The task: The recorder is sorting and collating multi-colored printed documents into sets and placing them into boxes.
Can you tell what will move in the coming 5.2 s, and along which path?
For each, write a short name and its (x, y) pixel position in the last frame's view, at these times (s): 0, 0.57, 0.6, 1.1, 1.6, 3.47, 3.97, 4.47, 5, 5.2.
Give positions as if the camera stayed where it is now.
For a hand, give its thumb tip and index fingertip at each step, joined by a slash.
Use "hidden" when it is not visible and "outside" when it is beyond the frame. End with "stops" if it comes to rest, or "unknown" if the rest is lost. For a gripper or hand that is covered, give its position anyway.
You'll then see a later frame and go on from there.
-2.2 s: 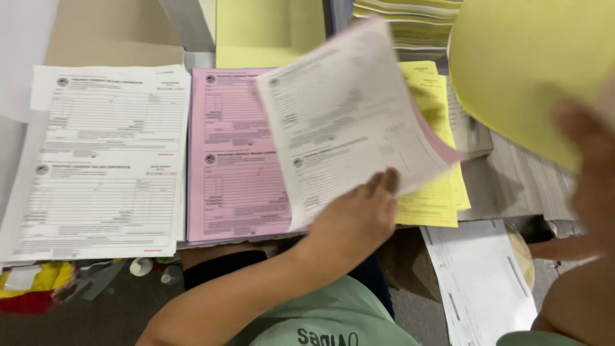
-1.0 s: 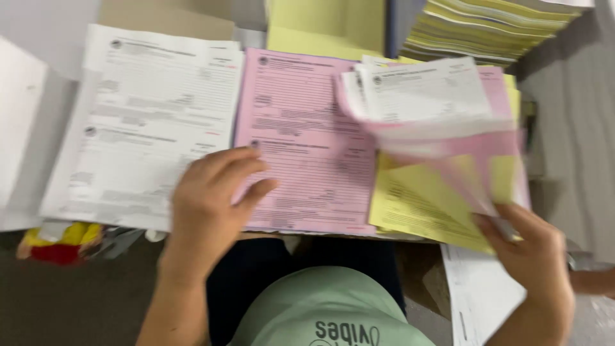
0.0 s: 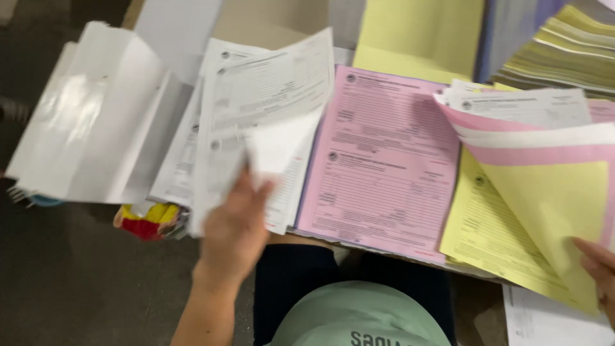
bundle of collated white, pink and yellow forms: (543, 173) (523, 178) (523, 178) (526, 174) outside hidden (549, 177) (548, 175) (559, 178) (554, 171)
white printed form: (261, 135) (357, 160) (356, 160) (350, 137) (508, 160) hidden hidden hidden hidden hidden
pink printed form: (380, 163) (380, 163) (380, 163) (402, 171) outside hidden hidden hidden hidden hidden
white printed form: (288, 197) (288, 197) (288, 197) (288, 197) (288, 197) (224, 122) (351, 167) (359, 162) (351, 141) (358, 147)
pink printed form: hidden hidden hidden (372, 159) (372, 159) (372, 159) (372, 159) (372, 159) (388, 161) (410, 138)
left hand: (272, 193)/(278, 178) (373, 258)/(373, 253) (374, 256)/(372, 253) (350, 201)/(353, 177) (506, 254)/(520, 242) (206, 181)/(198, 162) (380, 253)/(380, 239) (383, 244)/(374, 240) (360, 198)/(359, 186) (373, 192)/(398, 170)
right hand: (582, 263)/(574, 253) (567, 270)/(562, 253) (568, 270)/(562, 253) (579, 253)/(568, 237) outside unknown

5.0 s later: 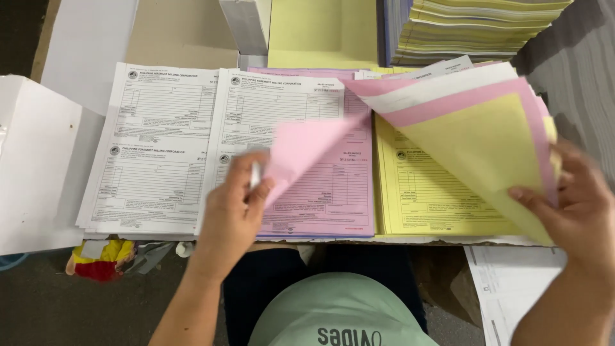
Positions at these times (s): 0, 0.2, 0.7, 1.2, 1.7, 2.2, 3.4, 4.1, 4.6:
bundle of collated white, pink and yellow forms: (466, 135) (457, 129) (428, 111) (428, 122) (426, 122) (422, 127) (390, 138) (357, 157) (347, 147)
white printed form: (255, 135) (237, 135) (370, 196) (358, 183) (359, 186) (357, 182) hidden hidden hidden
pink printed form: (307, 149) (306, 122) hidden hidden hidden hidden hidden hidden hidden
left hand: (281, 188)/(279, 177) (274, 176)/(286, 151) (433, 223)/(438, 209) (447, 213)/(439, 207) (444, 228)/(435, 214) (437, 208)/(433, 205) (244, 156)/(229, 120) (276, 186)/(268, 144) (238, 216)/(190, 202)

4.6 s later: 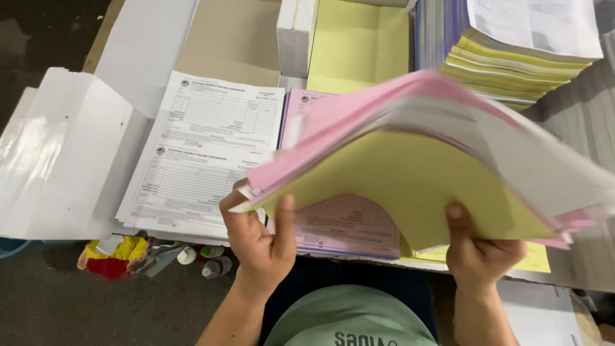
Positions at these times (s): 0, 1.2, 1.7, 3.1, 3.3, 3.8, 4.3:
bundle of collated white, pink and yellow forms: (404, 159) (369, 165) (353, 172) (401, 173) (401, 177) (423, 194) (410, 190)
left hand: (302, 207)/(263, 187) (305, 162)/(295, 128) (306, 152)/(299, 131) (297, 168)/(300, 160) (303, 178)/(293, 155) (293, 186)/(291, 175) (297, 189)/(298, 177)
right hand: (457, 210)/(474, 208) (409, 173)/(430, 139) (407, 178)/(409, 152) (487, 190)/(530, 165) (489, 192)/(545, 166) (495, 205)/(533, 184) (471, 211)/(486, 194)

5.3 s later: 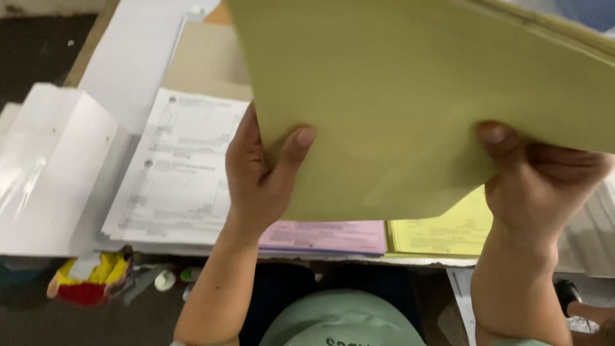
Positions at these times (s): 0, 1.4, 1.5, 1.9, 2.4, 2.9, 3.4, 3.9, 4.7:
bundle of collated white, pink and yellow forms: (404, 106) (377, 46) (365, 43) (349, 52) (339, 48) (340, 40) (342, 39) (368, 37) (363, 33)
left hand: (312, 135)/(297, 106) (318, 151)/(302, 118) (325, 160)/(313, 128) (328, 161)/(323, 135) (324, 160)/(321, 137) (347, 99)/(345, 84) (372, 72)/(367, 29) (372, 54)/(372, 24) (351, 56)/(369, 36)
right hand: (477, 148)/(490, 133) (416, 33)/(419, 15) (401, 32)/(402, 14) (372, 46)/(383, 28) (361, 54)/(385, 36) (366, 34)/(376, 32) (375, 23)/(369, 33) (402, 9)/(384, 22) (378, 49)/(396, 43)

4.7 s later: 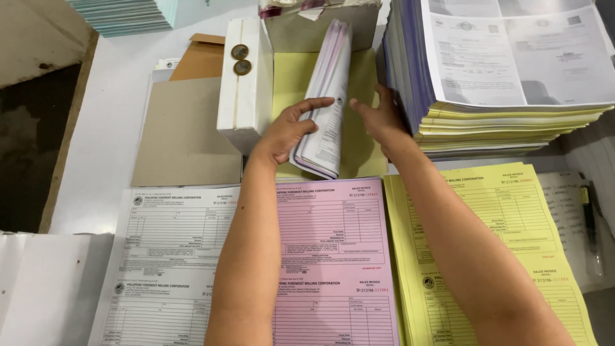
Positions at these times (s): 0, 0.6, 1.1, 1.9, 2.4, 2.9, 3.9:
bundle of collated white, pink and yellow forms: (325, 101) (320, 106) (325, 106) (336, 134) outside outside outside
yellow-backed stack of collated forms: (357, 130) (357, 130) (357, 130) (366, 159) hidden hidden hidden
left hand: (316, 131)/(333, 102) (310, 134)/(328, 99) (320, 126)/(326, 88) (333, 58)/(327, 37) outside/(99, 316) outside outside
right hand: (353, 105)/(378, 86) (351, 99)/(379, 84) (350, 86)/(354, 93) (314, 106)/(312, 84) outside/(316, 313) outside/(288, 333) outside/(273, 314)

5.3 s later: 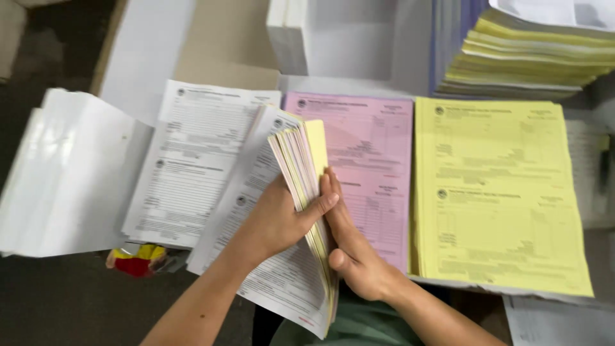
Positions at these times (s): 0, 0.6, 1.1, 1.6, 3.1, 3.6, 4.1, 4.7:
bundle of collated white, pink and yellow forms: (279, 221) (292, 216) (288, 205) (288, 208) stops
left hand: (338, 200)/(326, 175) (314, 190)/(319, 185) (315, 194)/(315, 198) (312, 189)/(311, 202) (312, 187)/(313, 202) (311, 185)/(313, 196) (313, 186)/(315, 196) (310, 182)/(315, 189)
right hand: (336, 259)/(333, 177) (380, 118)/(374, 105) (391, 96)/(355, 115) (386, 103)/(353, 121) stops

